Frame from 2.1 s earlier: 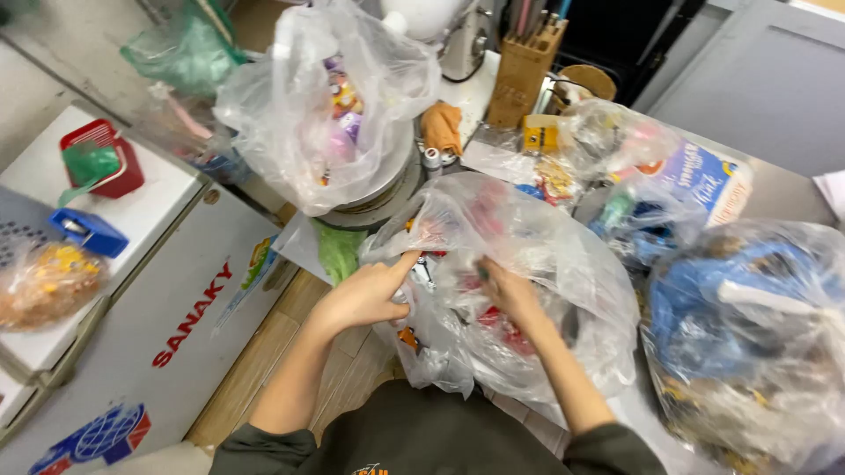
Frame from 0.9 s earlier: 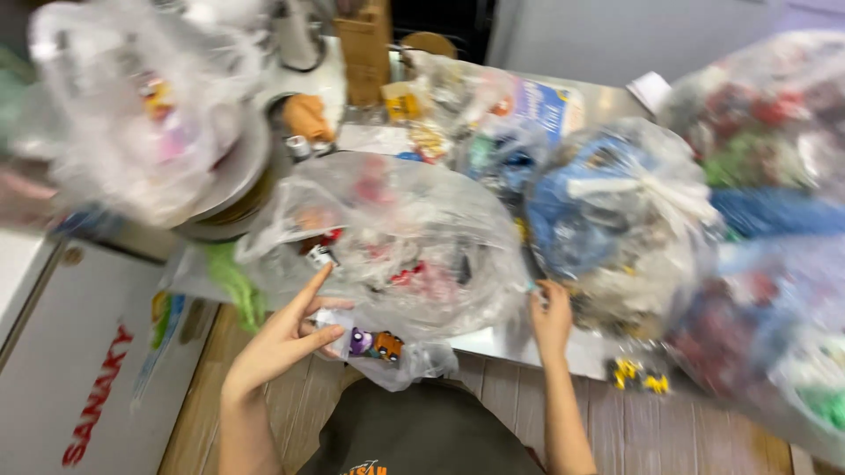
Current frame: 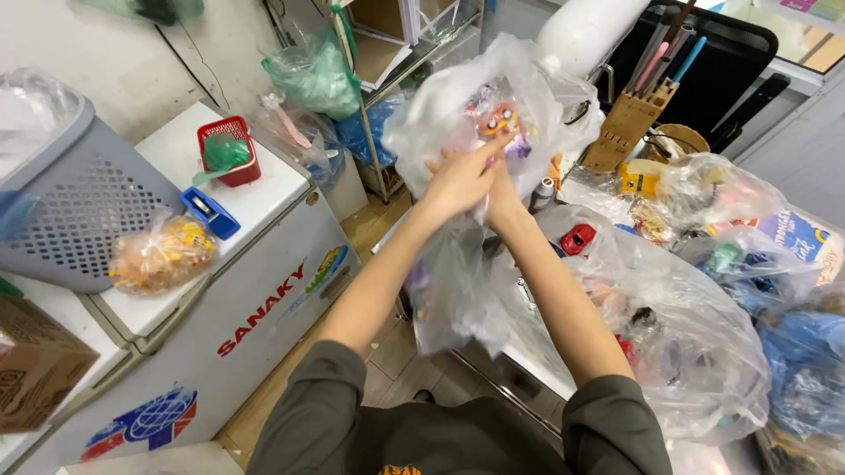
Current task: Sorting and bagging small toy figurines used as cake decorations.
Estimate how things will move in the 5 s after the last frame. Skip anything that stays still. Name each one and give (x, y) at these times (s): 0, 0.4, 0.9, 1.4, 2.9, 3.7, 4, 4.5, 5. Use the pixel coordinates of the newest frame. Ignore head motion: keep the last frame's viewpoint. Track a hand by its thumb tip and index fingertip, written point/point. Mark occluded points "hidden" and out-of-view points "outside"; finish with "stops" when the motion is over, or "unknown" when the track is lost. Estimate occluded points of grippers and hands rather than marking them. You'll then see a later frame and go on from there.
small clear bag of toy cars: (442, 290) (412, 247) (406, 262) (428, 278) (399, 265) (411, 286) (411, 267) (394, 261) (400, 261)
large translucent white plastic bag: (482, 121) (474, 136) (469, 143) (464, 138) stops
clear plastic toy packet: (502, 132) (502, 132) (483, 162) (523, 149) (421, 285) (408, 274) (407, 250) (390, 243) (384, 221)
left hand: (491, 164)/(506, 127) (390, 175)/(369, 148) (420, 235)/(409, 181) (397, 219)/(410, 193) (399, 272)/(399, 235) (398, 288)/(416, 244) (405, 278)/(413, 231) (384, 274)/(388, 230) (384, 262)/(387, 214)
right hand: (450, 183)/(436, 160) (535, 176)/(572, 140) (511, 194)/(527, 165) (548, 199)/(559, 174) (449, 279)/(421, 281) (437, 278)/(429, 286) (429, 302)/(425, 288) (415, 280)/(409, 268) (437, 240)/(435, 236)

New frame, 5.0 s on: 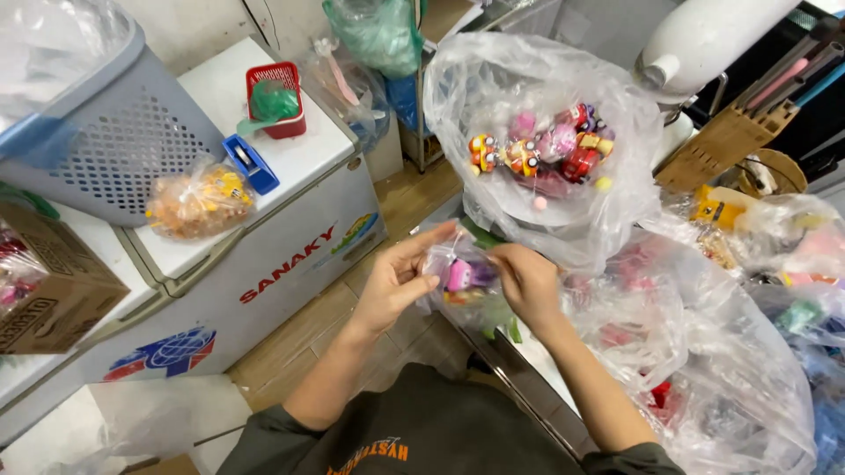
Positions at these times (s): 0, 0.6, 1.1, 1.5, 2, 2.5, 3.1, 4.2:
small clear bag of toy cars: (456, 284) (468, 287) (469, 272) (457, 267) (451, 273) (432, 236) (397, 238) (388, 189)
clear plastic toy packet: (470, 273) (510, 265) (718, 308) hidden hidden hidden hidden hidden
orange toy car with figurine: (520, 157) (520, 157) (520, 157) (520, 157) (520, 157) (520, 157) (551, 148) hidden
left hand: (437, 281)/(448, 227) (457, 269)/(466, 210) (445, 259)/(458, 215) (425, 259)/(444, 222) (417, 255)/(433, 217) (398, 230)/(424, 206) (375, 217)/(413, 203) (332, 175)/(396, 166)
right hand: (495, 259)/(494, 254) (544, 259)/(544, 258) (742, 354)/(724, 335) (549, 229)/(553, 214) (563, 138)/(578, 103) (780, 261)/(800, 260) (541, 166)/(566, 133) (470, 171)/(485, 140)

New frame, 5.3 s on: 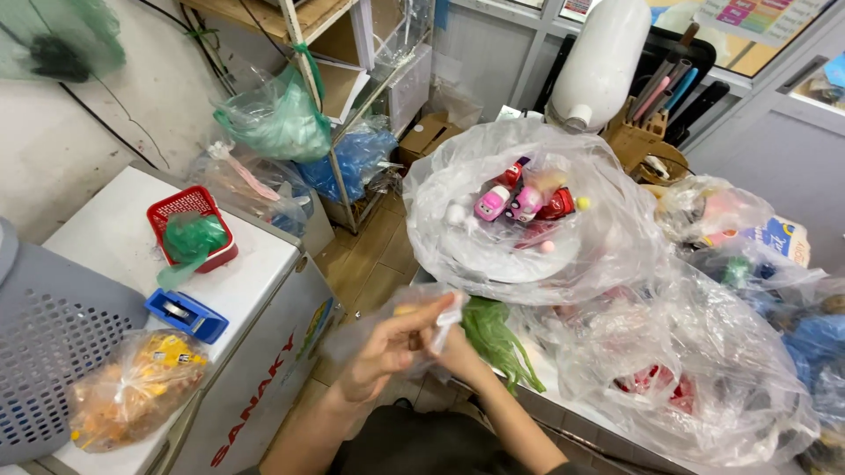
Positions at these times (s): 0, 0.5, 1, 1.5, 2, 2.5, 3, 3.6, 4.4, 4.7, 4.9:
small clear bag of toy cars: (403, 330) (426, 330) (456, 363) (479, 362) (469, 368) (478, 364) (426, 337) (472, 360) (447, 346) (422, 344) (446, 334)
pink toy car with round face: (527, 203) (527, 203) (531, 203) (527, 202) (523, 204) (536, 212) (426, 351) hidden hidden hidden hidden
left hand: (405, 360)/(447, 303) (365, 319)/(347, 312) (442, 353)/(458, 347) (439, 344)/(450, 334) (439, 351)/(453, 335) (440, 353)/(452, 328) (450, 365)/(454, 306) (442, 370)/(454, 310) (461, 374)/(465, 311) (444, 385)/(462, 318) (421, 347)/(442, 291)
right hand: (416, 330)/(410, 315) (486, 355)/(503, 341) (523, 220)/(545, 176) (532, 219)/(543, 193) (526, 218)/(550, 179) (543, 221)/(554, 196) (465, 318)/(450, 290) (511, 190)/(518, 166) (427, 347)/(414, 321) (425, 332)/(425, 311) (422, 334)/(414, 324)

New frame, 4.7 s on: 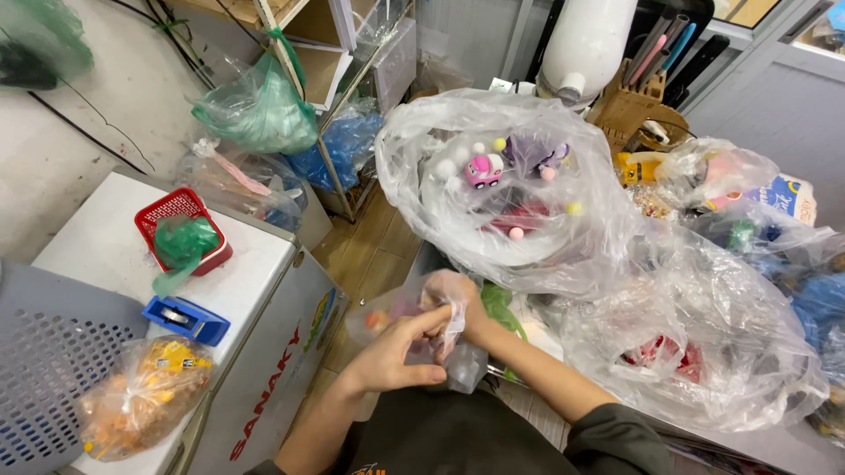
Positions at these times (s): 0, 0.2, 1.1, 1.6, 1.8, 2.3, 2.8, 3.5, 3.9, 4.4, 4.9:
small clear bag of toy cars: (420, 336) (443, 325) (435, 331) (467, 353) (466, 353) (467, 353) (473, 364) (475, 364) (473, 363) (473, 355) (434, 334)
small red toy car: hidden hidden hidden (465, 344) (468, 345) (471, 346) (476, 359) (481, 357) (479, 358) (482, 347) hidden
purple toy cars: (536, 153) (536, 153) (536, 153) (517, 151) (519, 143) (515, 144) (519, 147) (520, 167) (513, 165) (560, 271) (428, 328)
left hand: (442, 379)/(458, 309) (415, 343)/(436, 282) (424, 362)/(445, 292) (420, 365)/(444, 297) (425, 367)/(447, 300) (441, 373)/(451, 304) (447, 382)/(461, 311) (458, 378)/(473, 315) (455, 378)/(467, 314) (457, 373)/(471, 306) (393, 326)/(410, 284)
right hand: (423, 323)/(422, 301) (421, 324)/(412, 316) (433, 325)/(434, 309) (519, 144)/(540, 143) (505, 160)/(540, 133) (500, 167)/(525, 135) (511, 158)/(533, 135) (509, 181)/(531, 154) (516, 161)/(519, 148) (553, 243)/(529, 241) (432, 348)/(419, 303)

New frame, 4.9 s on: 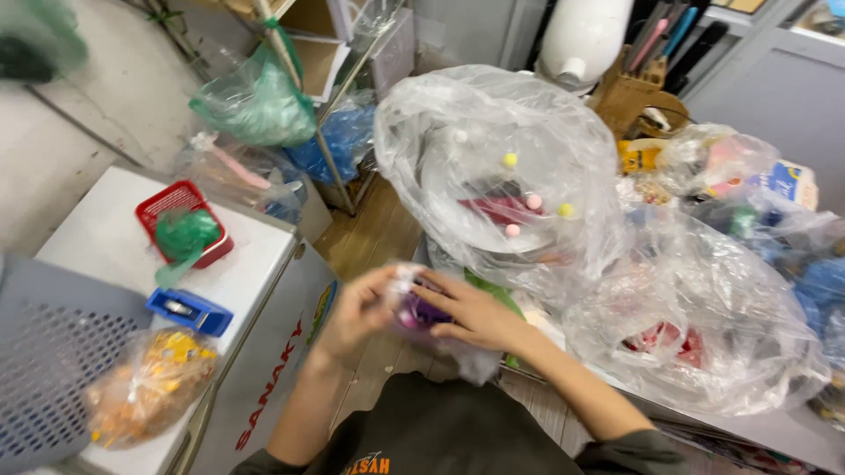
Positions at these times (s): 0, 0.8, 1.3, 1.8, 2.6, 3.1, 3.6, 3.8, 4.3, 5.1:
small clear bag of toy cars: (433, 319) (434, 341) (441, 351) (446, 382) (590, 384) (501, 417) (276, 414) (240, 403) (168, 295) (77, 245)
left hand: (392, 311)/(409, 269) (427, 327)/(426, 312) (409, 327)/(422, 309) (462, 394)/(434, 375) (609, 383)/(613, 371) (497, 437)/(487, 431) (230, 417)/(230, 392) (194, 399)/(196, 383) (128, 295)/(128, 300) (6, 225)/outside
right hand: (432, 334)/(418, 289) (417, 344)/(408, 307) (445, 335)/(442, 319) (475, 380)/(486, 370) (582, 390)/(576, 364) (505, 386)/(518, 377) (280, 411)/(262, 408) (209, 400)/(189, 401) (133, 258)/(118, 251) (24, 207)/(27, 206)

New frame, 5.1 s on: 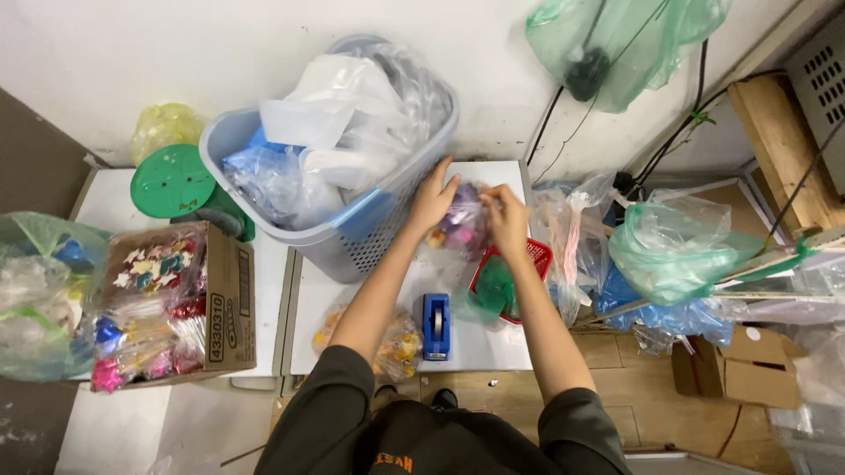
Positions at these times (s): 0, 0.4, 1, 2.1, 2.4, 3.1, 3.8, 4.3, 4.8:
small clear bag of toy cars: (461, 222) (481, 264) (494, 244) (494, 244) (494, 244) hidden hidden hidden hidden
left hand: (457, 176)/(449, 156) (482, 309)/(467, 247) (523, 308)/(516, 269) outside outside outside outside outside outside
right hand: (485, 195)/(487, 194) (526, 270)/(569, 259) (562, 390)/(593, 370) outside outside outside outside outside outside

